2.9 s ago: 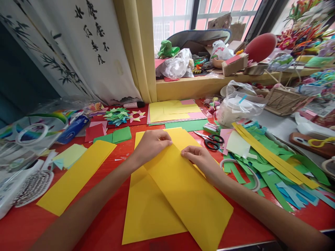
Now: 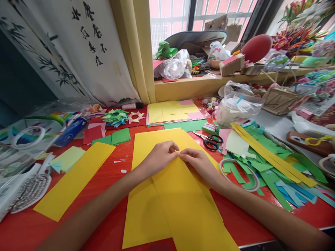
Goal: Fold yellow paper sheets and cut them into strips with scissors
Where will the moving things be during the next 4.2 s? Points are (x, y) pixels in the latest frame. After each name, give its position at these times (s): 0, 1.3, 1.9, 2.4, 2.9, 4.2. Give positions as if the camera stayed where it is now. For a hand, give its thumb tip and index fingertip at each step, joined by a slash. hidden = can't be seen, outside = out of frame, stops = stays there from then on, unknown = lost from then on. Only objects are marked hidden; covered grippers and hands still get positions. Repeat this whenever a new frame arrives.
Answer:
folded yellow paper sheet: (188, 206) (176, 184) (151, 154) (151, 162) (150, 174) (184, 207)
left hand: (177, 152)/(180, 154) (163, 132)/(164, 136) (132, 112)/(132, 114) unknown
right hand: (182, 156)/(178, 159) (182, 156)/(182, 161) (181, 158)/(182, 163) (183, 154)/(181, 158) (189, 144)/(182, 154) (181, 155)/(178, 160)

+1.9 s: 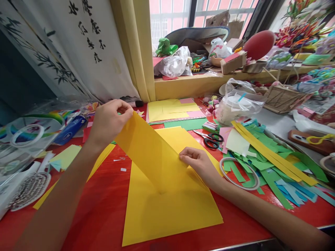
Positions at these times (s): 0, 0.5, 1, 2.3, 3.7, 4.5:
folded yellow paper sheet: (151, 152) (150, 160) (150, 172) (183, 206) (179, 194) (179, 197)
right hand: (181, 157)/(182, 162) (183, 152)/(181, 156) (189, 142)/(182, 152) (181, 154)/(178, 158) (181, 153)/(179, 159) (179, 154)/(173, 159)

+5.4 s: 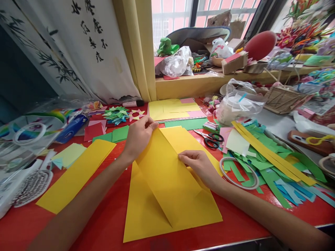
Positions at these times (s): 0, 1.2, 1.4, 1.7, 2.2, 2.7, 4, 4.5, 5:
folded yellow paper sheet: (165, 173) (144, 145) (125, 122) (130, 159) (186, 204) (188, 205) (164, 166) (136, 132) (141, 151)
left hand: (157, 123)/(154, 129) (123, 99)/(124, 104) (106, 89)/(112, 98) (132, 104)/(130, 110) (180, 147)/(177, 152) (180, 149)/(175, 155) (149, 120)/(148, 125) (108, 104)/(109, 105) (121, 99)/(123, 103)
right hand: (180, 156)/(178, 164) (180, 161)/(178, 166) (179, 159)/(176, 164) (185, 147)/(178, 151) (183, 151)/(177, 158) (182, 154)/(177, 158) (181, 156)/(181, 162) (181, 159)/(180, 162) (185, 147)/(179, 151)

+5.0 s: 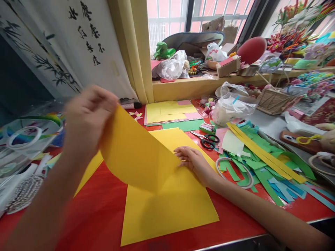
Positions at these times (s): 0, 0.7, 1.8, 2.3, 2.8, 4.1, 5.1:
folded yellow paper sheet: (137, 153) (187, 204) (166, 176) (148, 158) (118, 133) (178, 186) (173, 160)
second folded yellow paper sheet: (187, 146) (187, 146) (187, 146) (187, 146) (187, 146) (188, 168) (185, 164)
left hand: (117, 103)/(119, 106) (176, 151)/(172, 157) (156, 128)/(152, 134) (133, 115)/(131, 119) (77, 89)/(80, 91) (158, 145)/(160, 144) (154, 144)/(155, 134)
right hand: (182, 148)/(176, 152) (178, 155)/(174, 159) (177, 159)/(176, 163) (176, 160)/(177, 165) (177, 156)/(171, 161) (176, 168)/(164, 150) (172, 161)/(165, 158)

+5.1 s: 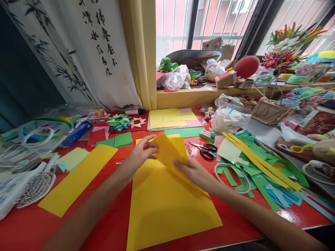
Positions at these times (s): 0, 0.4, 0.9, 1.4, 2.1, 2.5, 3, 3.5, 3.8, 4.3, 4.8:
folded yellow paper sheet: (175, 162) (183, 183) (176, 178) (170, 185) (169, 186) (170, 188) (169, 185) (173, 182) (168, 186) (209, 220) (168, 194)
second folded yellow paper sheet: (186, 166) (191, 188) (186, 184) (194, 182) (194, 183) (194, 184) (193, 183) (204, 164) (201, 182) (182, 189) (177, 180)
left hand: (158, 146)/(159, 138) (160, 152)/(156, 147) (159, 153)/(154, 155) (155, 158)/(153, 157) (154, 159)/(153, 157) (154, 158)/(153, 156) (155, 156)/(153, 151) (157, 155)/(154, 150) (156, 152)/(155, 154) (161, 155)/(160, 151) (161, 152)/(158, 147)
right hand: (174, 162)/(168, 160) (179, 157)/(172, 154) (182, 151)/(175, 151) (179, 154)/(175, 156) (179, 155)/(176, 158) (180, 155)/(175, 155) (180, 155)/(175, 155) (199, 137)/(194, 140) (184, 149)/(180, 152) (177, 155)/(177, 152) (178, 157)/(174, 155)

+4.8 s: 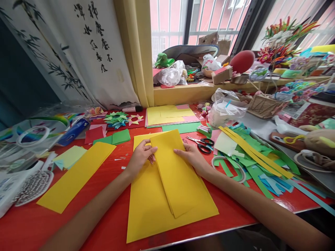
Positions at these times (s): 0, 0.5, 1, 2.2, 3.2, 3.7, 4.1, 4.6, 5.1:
folded yellow paper sheet: (166, 187) (166, 187) (165, 187) (178, 177) (161, 181) (162, 183) (162, 184) (163, 183) (166, 185)
second folded yellow paper sheet: (175, 173) (175, 172) (176, 173) (158, 160) (177, 174) (177, 175) (176, 176) (176, 176) (178, 180)
left hand: (158, 146)/(155, 143) (157, 147)/(157, 149) (154, 146)/(150, 142) (151, 144)/(150, 144) (157, 145)/(154, 147) (152, 142)/(152, 132) (151, 142)/(151, 134) (150, 141)/(148, 132) (147, 144)/(144, 134)
right hand: (176, 150)/(172, 149) (175, 152)/(172, 147) (180, 146)/(175, 145) (178, 150)/(174, 147) (182, 145)/(176, 137) (180, 146)/(173, 141) (179, 147)/(172, 142) (181, 147)/(175, 145) (185, 153)/(186, 153)

